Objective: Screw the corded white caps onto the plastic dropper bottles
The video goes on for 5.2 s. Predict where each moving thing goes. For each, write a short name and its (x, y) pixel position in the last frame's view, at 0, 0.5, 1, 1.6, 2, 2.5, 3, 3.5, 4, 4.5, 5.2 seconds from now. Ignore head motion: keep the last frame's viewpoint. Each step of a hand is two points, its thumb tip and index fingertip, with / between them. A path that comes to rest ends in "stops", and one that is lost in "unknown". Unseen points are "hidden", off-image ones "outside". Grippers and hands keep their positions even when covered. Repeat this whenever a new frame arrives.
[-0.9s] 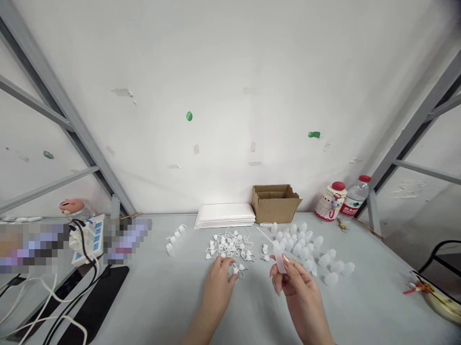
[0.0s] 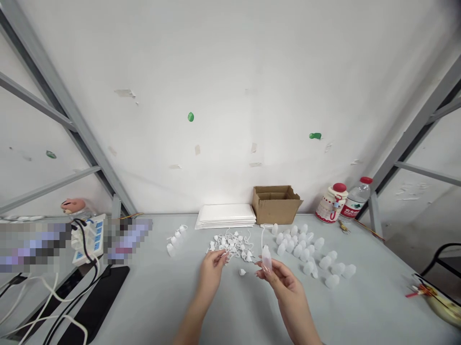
translucent plastic dropper bottle: (267, 259) (256, 267) (246, 278) (247, 272) (246, 273) (243, 272) (244, 270) (251, 274) (248, 279) (245, 281) (243, 275)
white needle-tip cap: (225, 255) (231, 256) (236, 261) (238, 262) (237, 262) (235, 264) (235, 264) (238, 262) (237, 270) (237, 269) (234, 265)
white cap cord: (263, 237) (249, 244) (245, 248) (240, 253) (236, 257) hidden hidden hidden hidden (232, 266) (227, 286)
left hand: (228, 252)/(227, 252) (229, 253)/(231, 250) (230, 257)/(236, 255) (234, 259)/(236, 257) (234, 260)/(236, 257) (233, 260)/(239, 259) (237, 272)/(239, 283) (237, 275)/(240, 263) (233, 264)/(237, 267) (235, 266)/(242, 263) (233, 260)/(234, 255)
right hand: (264, 266)/(260, 261) (252, 274)/(253, 272) (244, 282)/(246, 282) (254, 282)/(248, 269) (249, 281)/(244, 269) (248, 269)/(244, 284) (251, 268)/(247, 286) (252, 275)/(246, 275) (246, 282)/(243, 279) (249, 273)/(240, 291) (246, 275)/(238, 280)

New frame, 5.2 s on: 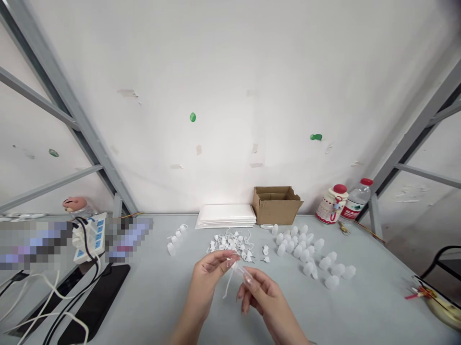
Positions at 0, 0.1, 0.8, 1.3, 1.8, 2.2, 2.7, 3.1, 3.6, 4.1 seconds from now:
translucent plastic dropper bottle: (243, 274) (244, 276) (245, 274) (245, 275) (246, 274) (245, 283) (243, 275) (245, 283) (239, 286) (241, 284)
white cap cord: (228, 285) (229, 286) (233, 272) (235, 263) (226, 260) (223, 263) (221, 258) (232, 269) (232, 267) (233, 254)
left hand: (233, 259)/(234, 254) (234, 260)/(235, 256) (232, 254)/(237, 254) (233, 254)/(239, 260) (237, 265)/(235, 260) (235, 259)/(234, 250) (237, 268)/(237, 257) (234, 267)/(235, 264) (236, 265)/(239, 259) (220, 248)/(234, 246)
right hand: (246, 274)/(238, 279) (244, 277)/(239, 281) (243, 277)/(240, 276) (251, 273)/(238, 282) (247, 276)/(241, 283) (247, 275)/(237, 292) (246, 275)/(240, 286) (249, 271)/(247, 310) (242, 282)/(232, 296) (244, 281)/(236, 296)

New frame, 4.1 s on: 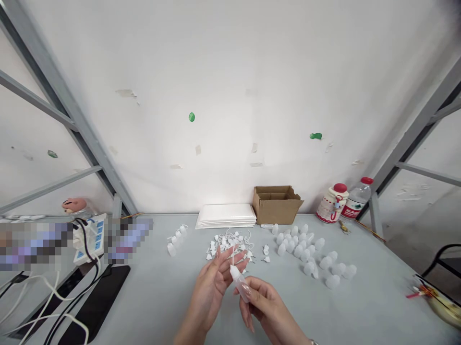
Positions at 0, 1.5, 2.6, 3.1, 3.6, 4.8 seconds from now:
translucent plastic dropper bottle: (241, 285) (244, 285) (247, 289) (248, 288) (247, 288) (173, 271)
white needle-tip cap: (234, 271) (237, 273) (237, 277) (238, 277) (237, 277) (181, 262)
white cap cord: (233, 254) (229, 259) (228, 267) (228, 262) (229, 266) hidden
left hand: (220, 248)/(234, 246) (227, 256)/(231, 263) (229, 261)/(233, 270) (227, 258)/(233, 266) (230, 261)/(235, 267) (186, 263)/(183, 259)
right hand: (244, 281)/(237, 296) (247, 285)/(239, 299) (244, 291)/(248, 304) (246, 291)/(246, 303) (244, 292)/(246, 303) (232, 289)/(225, 279)

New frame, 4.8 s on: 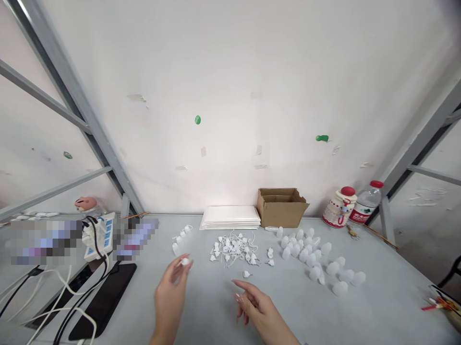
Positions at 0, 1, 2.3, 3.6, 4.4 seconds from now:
translucent plastic dropper bottle: (178, 270) (170, 264) (175, 258) stops
white needle-tip cap: (185, 262) (172, 255) stops
translucent plastic dropper bottle: (315, 274) (315, 274) (318, 271) (293, 274) (258, 270)
white cap cord: hidden hidden hidden (230, 245) (245, 259)
left hand: (190, 263)/(187, 259) (185, 260)/(168, 253) (221, 272)/(226, 267) (232, 242)/(235, 242) (248, 257)/(255, 257)
right hand: (236, 291)/(229, 281) (248, 285)/(243, 288) (317, 269)/(317, 269) (289, 273)/(288, 273) (253, 275)/(251, 269)

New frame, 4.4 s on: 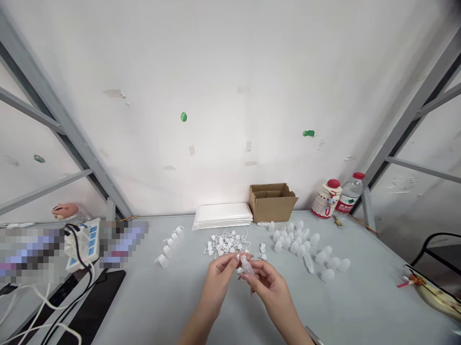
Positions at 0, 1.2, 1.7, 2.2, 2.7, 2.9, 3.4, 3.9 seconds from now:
translucent plastic dropper bottle: (247, 267) (249, 270) (246, 272) (246, 282) (244, 276) (244, 277) (245, 290) (241, 276)
white cap cord: (237, 257) (240, 265) (240, 280) (235, 290) (237, 286) (238, 287) (234, 297) hidden
left hand: (240, 254)/(247, 254) (244, 263)/(245, 254) (242, 269)/(245, 257) (241, 268)/(249, 262) (246, 270)/(254, 267) (246, 273)/(255, 271) (238, 274)/(251, 269) (242, 269)/(249, 259)
right hand: (245, 272)/(243, 266) (246, 275)/(246, 266) (245, 277)/(243, 280) (249, 278)/(247, 292) (242, 279)/(239, 281) (246, 279)/(240, 287) (251, 287)/(243, 300) (239, 286)/(239, 282)

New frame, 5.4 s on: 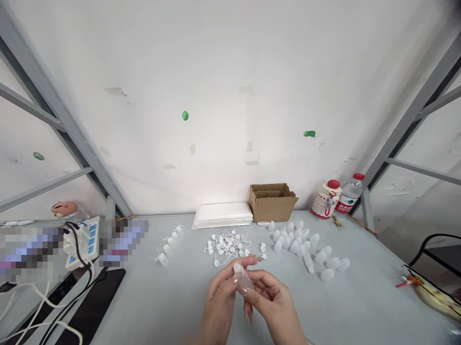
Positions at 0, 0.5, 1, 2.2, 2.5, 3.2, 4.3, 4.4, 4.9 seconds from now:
translucent plastic dropper bottle: (243, 280) (244, 279) (244, 284) (241, 275) (243, 277) (244, 274) (271, 251) (268, 253) (265, 255)
white cap cord: hidden hidden (234, 276) (232, 284) hidden hidden (256, 251) stops
left hand: (239, 273)/(252, 264) (240, 273)/(251, 272) (231, 266)/(249, 269) (234, 259)/(242, 258) (240, 263)/(249, 260) (240, 260)/(249, 255) (238, 278)/(242, 262) (236, 275)/(245, 268) (232, 266)/(239, 266)
right hand: (240, 287)/(238, 281) (246, 285)/(241, 289) (249, 283)/(244, 296) (239, 280)/(236, 280) (243, 278)/(238, 286) (251, 270)/(245, 291) (275, 251)/(264, 252) (272, 252)/(261, 255) (267, 258)/(257, 260)

